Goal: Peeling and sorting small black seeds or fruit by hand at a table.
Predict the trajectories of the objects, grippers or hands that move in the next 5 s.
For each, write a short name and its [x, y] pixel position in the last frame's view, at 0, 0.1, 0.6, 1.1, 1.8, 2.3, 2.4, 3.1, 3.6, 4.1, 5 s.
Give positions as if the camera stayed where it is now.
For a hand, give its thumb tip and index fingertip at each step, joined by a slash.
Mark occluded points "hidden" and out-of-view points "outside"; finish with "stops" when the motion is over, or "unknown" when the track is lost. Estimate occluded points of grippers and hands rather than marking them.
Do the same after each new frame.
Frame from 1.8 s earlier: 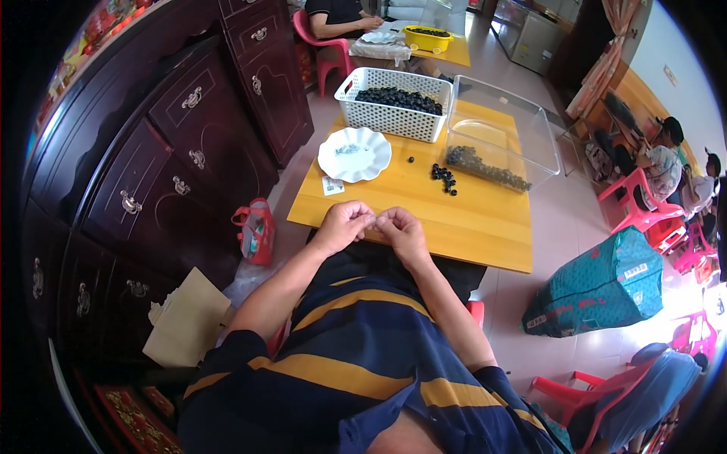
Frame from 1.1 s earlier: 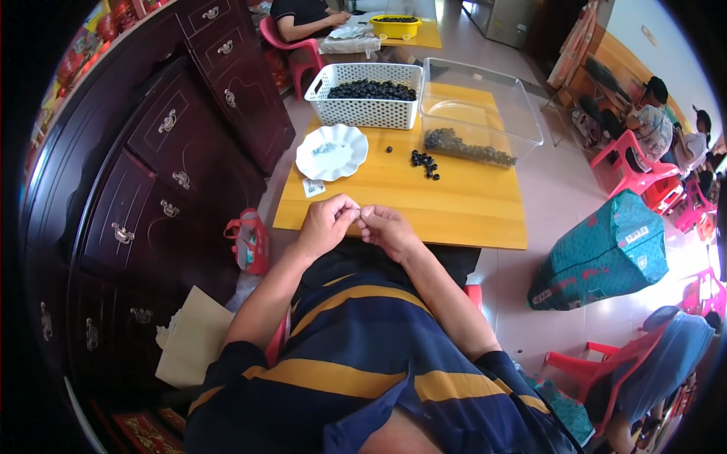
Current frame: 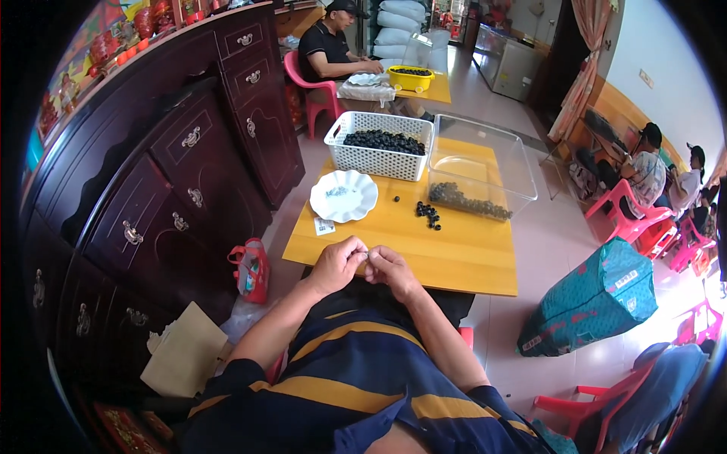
small black bead-like piece: hidden hidden [369, 262] [371, 260] [374, 256] [366, 239] [364, 236] [353, 214] [359, 205] [364, 207] [354, 221]
left hand: [364, 254]/[362, 252] [364, 254]/[361, 251] [366, 261]/[363, 257] [367, 255]/[363, 253] [371, 258]/[368, 254] [382, 241]/[380, 237] [381, 235]/[379, 231] [348, 213]/[347, 214] [341, 204]/[340, 208] [343, 209]/[344, 196] [348, 221]/[348, 213]
right hand: [374, 251]/[368, 262] [375, 250]/[369, 262] [374, 253]/[371, 262] [374, 253]/[371, 260] [378, 247]/[379, 265] [391, 241]/[390, 250] [390, 235]/[390, 242] [357, 216]/[360, 213] [360, 205]/[358, 205] [366, 207]/[363, 206] [360, 220]/[356, 224]

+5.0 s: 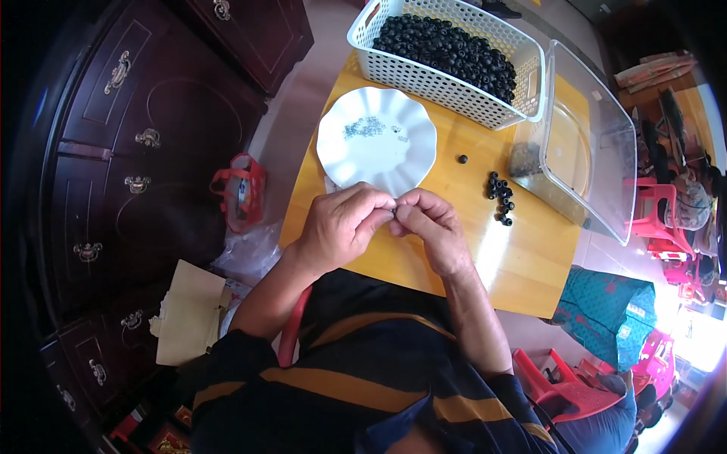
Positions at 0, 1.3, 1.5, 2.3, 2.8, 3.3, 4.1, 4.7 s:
left hand: [383, 209]/[386, 201] [382, 204]/[378, 198] [381, 201]/[380, 195] [377, 214]/[377, 207] [379, 216]/[375, 211] [383, 216]/[383, 209] [377, 203]/[374, 196] [376, 199]/[374, 193]
right hand: [403, 208]/[395, 209] [393, 209]/[396, 202] [389, 205]/[391, 200] [387, 207]/[377, 207] [387, 208]/[375, 218] [394, 212]/[384, 214] [395, 198]/[389, 205] [387, 198]/[383, 205]

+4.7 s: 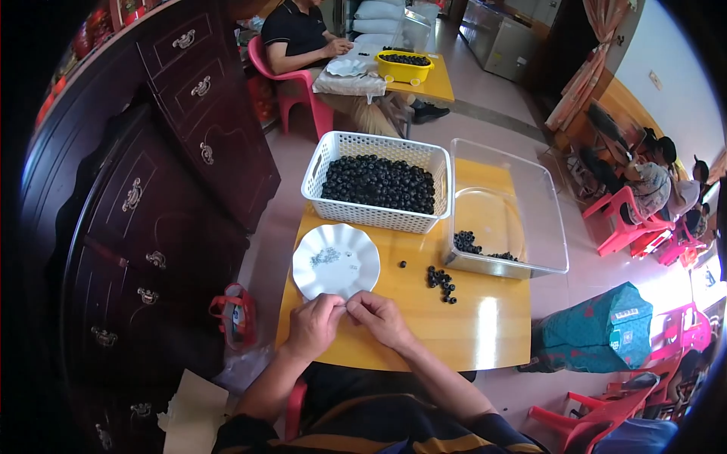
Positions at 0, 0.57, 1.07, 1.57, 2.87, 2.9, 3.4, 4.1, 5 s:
small black bead-like piece: hidden hidden hidden hidden hidden hidden hidden [461, 314] [441, 326]
left hand: [341, 306]/[338, 302] [338, 305]/[336, 303] [335, 307]/[330, 310] [306, 292]/[300, 312] [361, 335]/[361, 334] [364, 336]/[364, 335] [476, 323]/[476, 317] [422, 343]/[422, 341] [438, 325]/[439, 320]
right hand: [350, 305]/[349, 311] [347, 309]/[351, 303] [341, 316]/[347, 312] [324, 321]/[330, 313] [446, 280]/[446, 272] [454, 284]/[454, 277] [455, 306]/[460, 295] [458, 318]/[462, 309] [453, 325]/[443, 319]

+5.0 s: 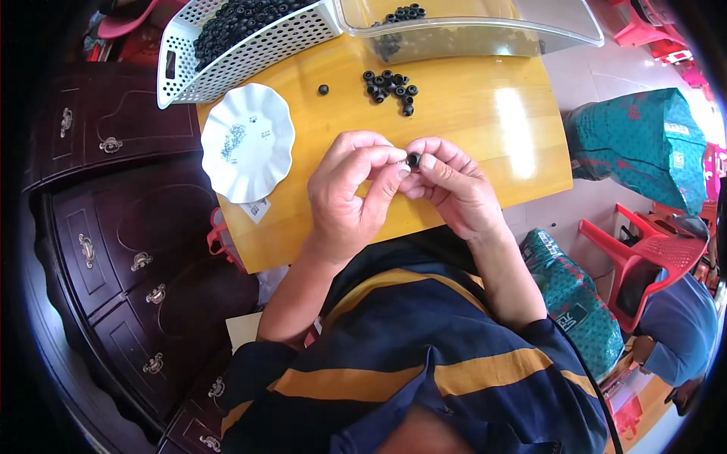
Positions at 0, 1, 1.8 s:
small black bead-like piece: [413, 161] hidden [432, 154]
left hand: [402, 165]/[398, 157] [438, 181]/[438, 157] [371, 100]/[390, 79]
right hand: [432, 155]/[413, 147] [445, 163]/[430, 158] [445, 153]/[427, 143]

